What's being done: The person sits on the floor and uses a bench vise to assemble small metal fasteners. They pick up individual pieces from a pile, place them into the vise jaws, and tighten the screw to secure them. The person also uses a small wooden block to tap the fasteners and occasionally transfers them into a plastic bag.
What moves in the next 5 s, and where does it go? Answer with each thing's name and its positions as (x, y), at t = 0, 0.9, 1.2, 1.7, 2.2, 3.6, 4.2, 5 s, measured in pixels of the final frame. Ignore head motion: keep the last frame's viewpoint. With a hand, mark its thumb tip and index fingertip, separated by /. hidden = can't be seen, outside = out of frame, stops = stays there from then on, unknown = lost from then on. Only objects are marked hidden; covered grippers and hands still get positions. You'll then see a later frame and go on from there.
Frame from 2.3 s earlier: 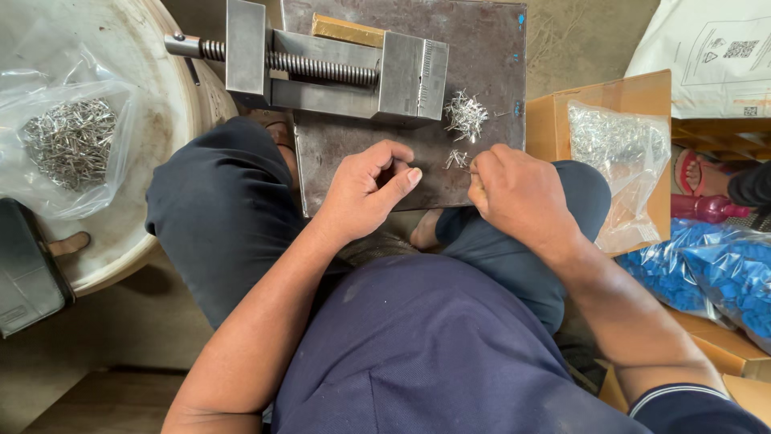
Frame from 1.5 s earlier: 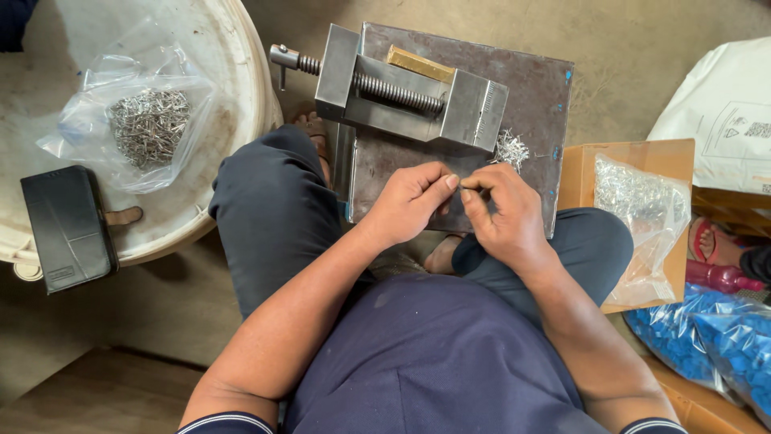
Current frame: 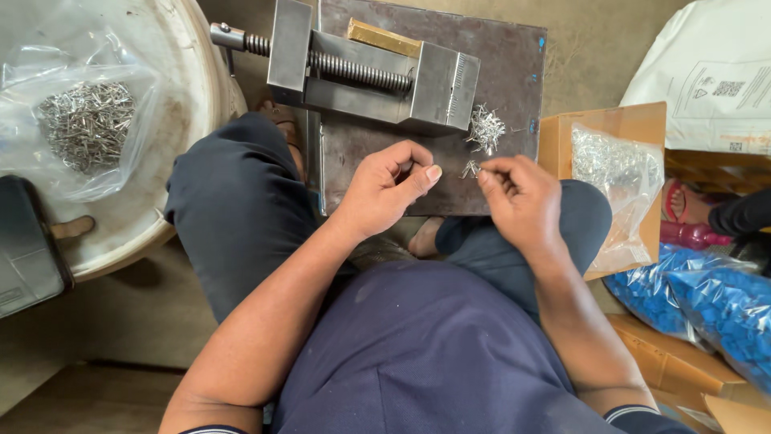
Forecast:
small metal pin: (478, 170) (465, 181) (449, 173) (456, 173) (463, 124) hidden hidden hidden
left hand: (435, 172)/(430, 176) (442, 184)/(441, 169) (444, 183)/(442, 188) (447, 188)/(447, 188) (449, 196)/(443, 188) (438, 188)/(434, 180) stops
right hand: (481, 173)/(486, 165) (474, 179)/(474, 180) (464, 172)/(459, 176) (465, 175)/(470, 168) (475, 125)/(479, 120) (498, 189)/(500, 179) (493, 183)/(497, 183) (493, 187)/(495, 176)

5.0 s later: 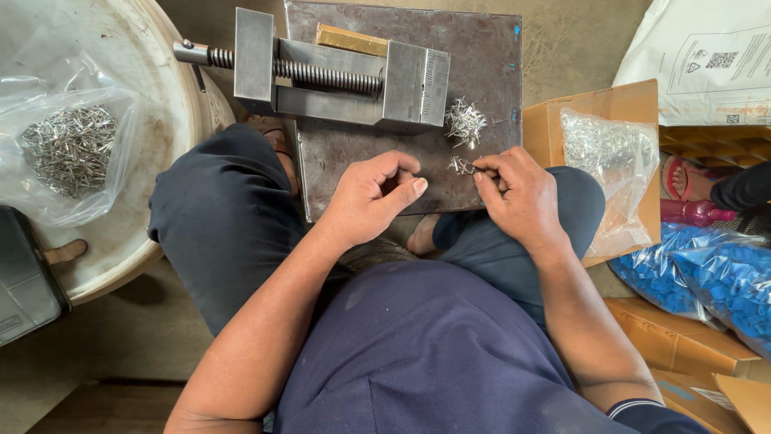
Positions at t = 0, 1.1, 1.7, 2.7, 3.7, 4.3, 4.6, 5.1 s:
small metal pin: (473, 169) (435, 180) (442, 145) (432, 116) stops
right hand: (478, 175)/(479, 164) (455, 178)/(451, 180) (447, 145)/(455, 141) (439, 115)/(446, 111) stops

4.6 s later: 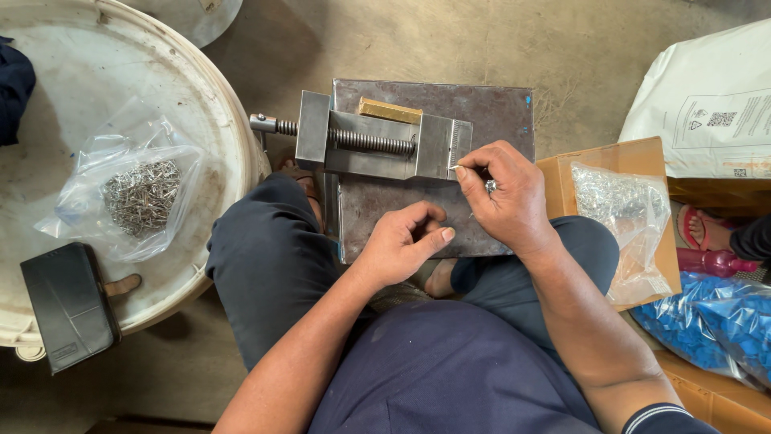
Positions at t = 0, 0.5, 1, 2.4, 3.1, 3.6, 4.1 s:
small metal pin: hidden hidden hidden (458, 215) (456, 192) (453, 175) (491, 180)
left hand: (451, 235)/(444, 224) (451, 234)/(444, 223) (452, 231)/(446, 220) (444, 227)/(437, 212) (438, 218)/(441, 225) (449, 227)/(444, 224) (446, 225)/(439, 222)
right hand: (460, 168)/(466, 165) (460, 167)/(466, 164) (469, 174)/(468, 164) (467, 217)/(471, 214) (465, 192)/(470, 186) (462, 176)/(461, 173) (496, 184)/(499, 177)

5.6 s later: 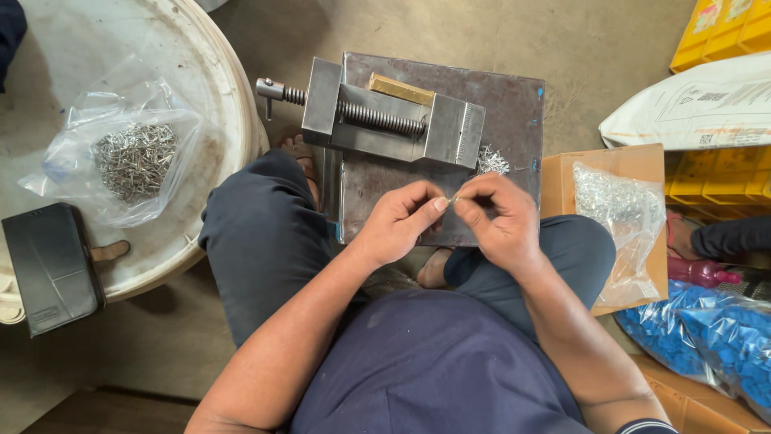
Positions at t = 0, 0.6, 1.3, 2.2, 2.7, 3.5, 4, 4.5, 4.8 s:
small metal pin: (451, 200) (463, 152) (477, 155) hidden hidden hidden hidden hidden hidden
small metal pin: hidden hidden hidden hidden (451, 207) (450, 204) (451, 209) (464, 164) (463, 163)
right hand: (459, 203)/(465, 199) (470, 153)/(476, 150) (479, 161)/(482, 149) (461, 215)/(463, 206) (454, 213)/(457, 203) (469, 206)/(464, 204) (461, 210)/(456, 208) (475, 167)/(480, 161) (472, 165)/(477, 161)

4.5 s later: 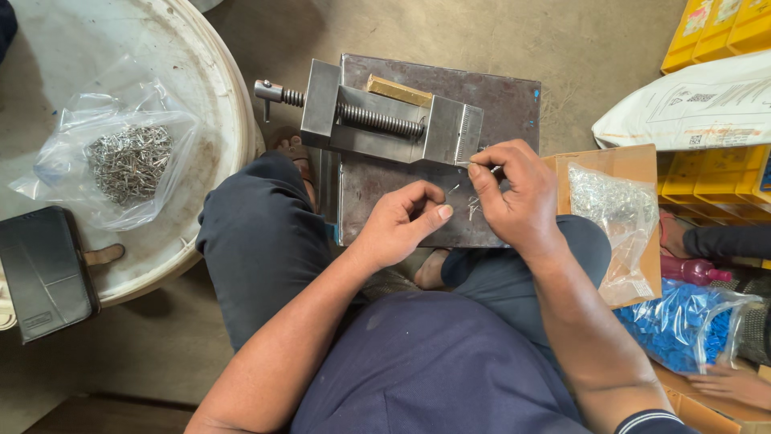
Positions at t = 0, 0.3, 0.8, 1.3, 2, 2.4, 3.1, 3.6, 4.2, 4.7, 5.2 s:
small metal pin: hidden hidden hidden hidden (453, 207) (451, 200) (459, 162) (494, 166) hidden hidden hidden
small metal pin: hidden hidden hidden hidden hidden hidden hidden hidden (469, 204) (467, 201) (454, 210)
left hand: (449, 212)/(443, 209) (450, 212)/(444, 208) (451, 213)/(445, 207) (445, 205)/(443, 200) (444, 207)/(442, 212) (440, 202)/(447, 202) (450, 218)/(453, 169) (449, 218)/(449, 176) (447, 212)/(448, 196) (453, 217)/(450, 197) (453, 220)/(451, 216)
right hand: (473, 165)/(478, 159) (470, 163)/(475, 159) (466, 163)/(468, 154) (464, 198)/(465, 192) (467, 204)/(463, 208) (460, 203)/(464, 198) (467, 163)/(470, 158) (499, 171)/(503, 165) (475, 208)/(476, 200) (471, 196)/(477, 195) (461, 210)/(464, 204)

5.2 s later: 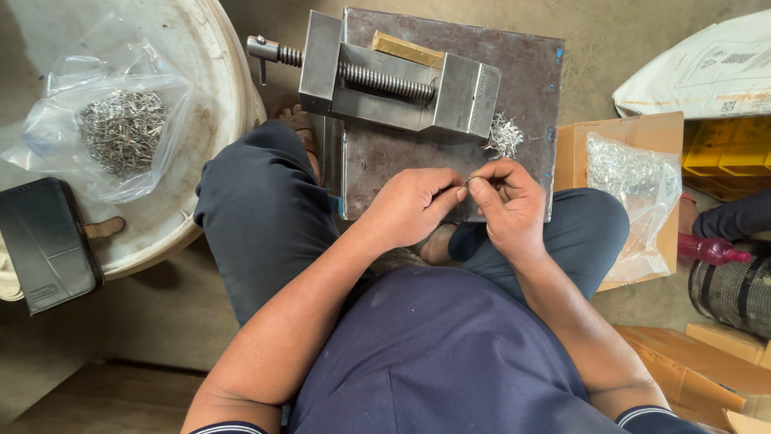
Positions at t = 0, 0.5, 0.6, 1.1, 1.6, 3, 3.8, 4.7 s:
small metal pin: (466, 183) (462, 186) (464, 186) (481, 137) (476, 130) hidden hidden hidden
left hand: (465, 195)/(463, 190) (461, 195)/(454, 193) (462, 196)/(456, 193) (463, 196)/(462, 144) (466, 199)/(467, 141) (467, 201)/(466, 147) (487, 152)/(473, 117) outside
right hand: (474, 184)/(478, 176) (471, 189)/(472, 181) (471, 188)/(471, 181) (490, 137)/(498, 130) (485, 131)/(492, 124) (512, 175)/(519, 170) (530, 191)/(532, 181) (500, 10)/outside

